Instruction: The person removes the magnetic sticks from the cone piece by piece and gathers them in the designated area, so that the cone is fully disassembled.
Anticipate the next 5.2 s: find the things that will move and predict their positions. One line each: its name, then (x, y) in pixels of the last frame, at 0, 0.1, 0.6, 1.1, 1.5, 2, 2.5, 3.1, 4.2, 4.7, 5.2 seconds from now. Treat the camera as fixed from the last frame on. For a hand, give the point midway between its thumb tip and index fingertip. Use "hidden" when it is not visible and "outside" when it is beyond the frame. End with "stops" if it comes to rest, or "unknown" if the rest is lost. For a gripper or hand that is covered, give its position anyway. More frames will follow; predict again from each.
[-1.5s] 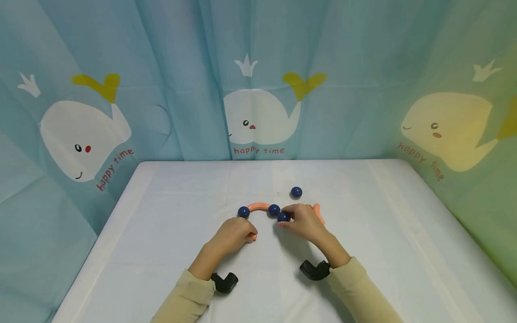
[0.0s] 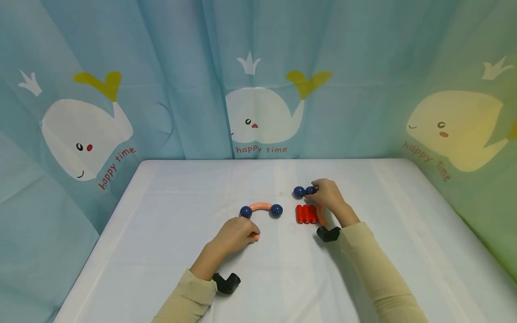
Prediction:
curved peach magnetic stick: (249, 231) (249, 231) (253, 232) (253, 234) (253, 234) (252, 234) (272, 236) (314, 217) (330, 216) stops
left hand: (266, 240) (266, 240) (272, 240) (274, 230) (258, 216) stops
right hand: (319, 191) (321, 190) (306, 199) (278, 222) (267, 235) (268, 237) (287, 240) (328, 222) (342, 217) (339, 217) (338, 212)

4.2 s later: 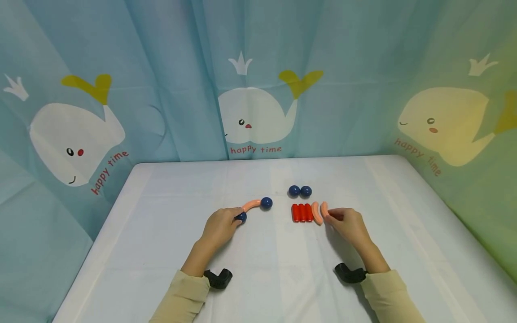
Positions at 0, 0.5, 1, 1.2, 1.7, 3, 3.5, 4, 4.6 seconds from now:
dark blue magnetic ball: (241, 217) (241, 217) (242, 219) (246, 221) (252, 226) (256, 237) (258, 239) (261, 238) (285, 224)
dark blue magnetic ball: (266, 204) (266, 204) (266, 202) (262, 199) (260, 200) (249, 209) stops
curved peach magnetic stick: (251, 204) (251, 204) (251, 205) (250, 205) (250, 208) (245, 228) stops
left hand: (252, 216) (252, 216) (255, 219) (259, 221) (263, 227) (258, 228) (261, 239) stops
right hand: (337, 215) (335, 215) (333, 210) (317, 211) (272, 224) (261, 238) (264, 241) (268, 239) (293, 223)

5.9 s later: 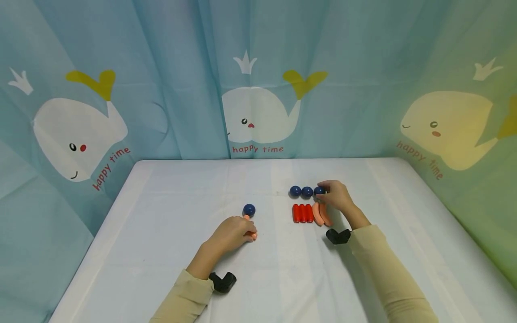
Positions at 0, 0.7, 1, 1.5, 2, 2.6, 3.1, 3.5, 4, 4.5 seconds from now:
dark blue magnetic ball: (249, 210) (251, 215) (254, 217) (253, 218) (253, 217) (255, 217) (263, 206) (271, 199) (277, 193) (281, 190)
curved peach magnetic stick: (248, 228) (253, 234) (256, 237) (256, 237) (254, 236) (258, 234) (277, 235) (295, 223) (317, 212) (337, 211)
left hand: (264, 240) (269, 244) (273, 243) (266, 216) (264, 216) (267, 214) (275, 204) (283, 196) (289, 192) (293, 189)
right hand: (328, 190) (325, 187) (305, 198) (276, 227) (268, 243) (274, 241) (294, 241) (310, 230) (332, 217) (350, 216)

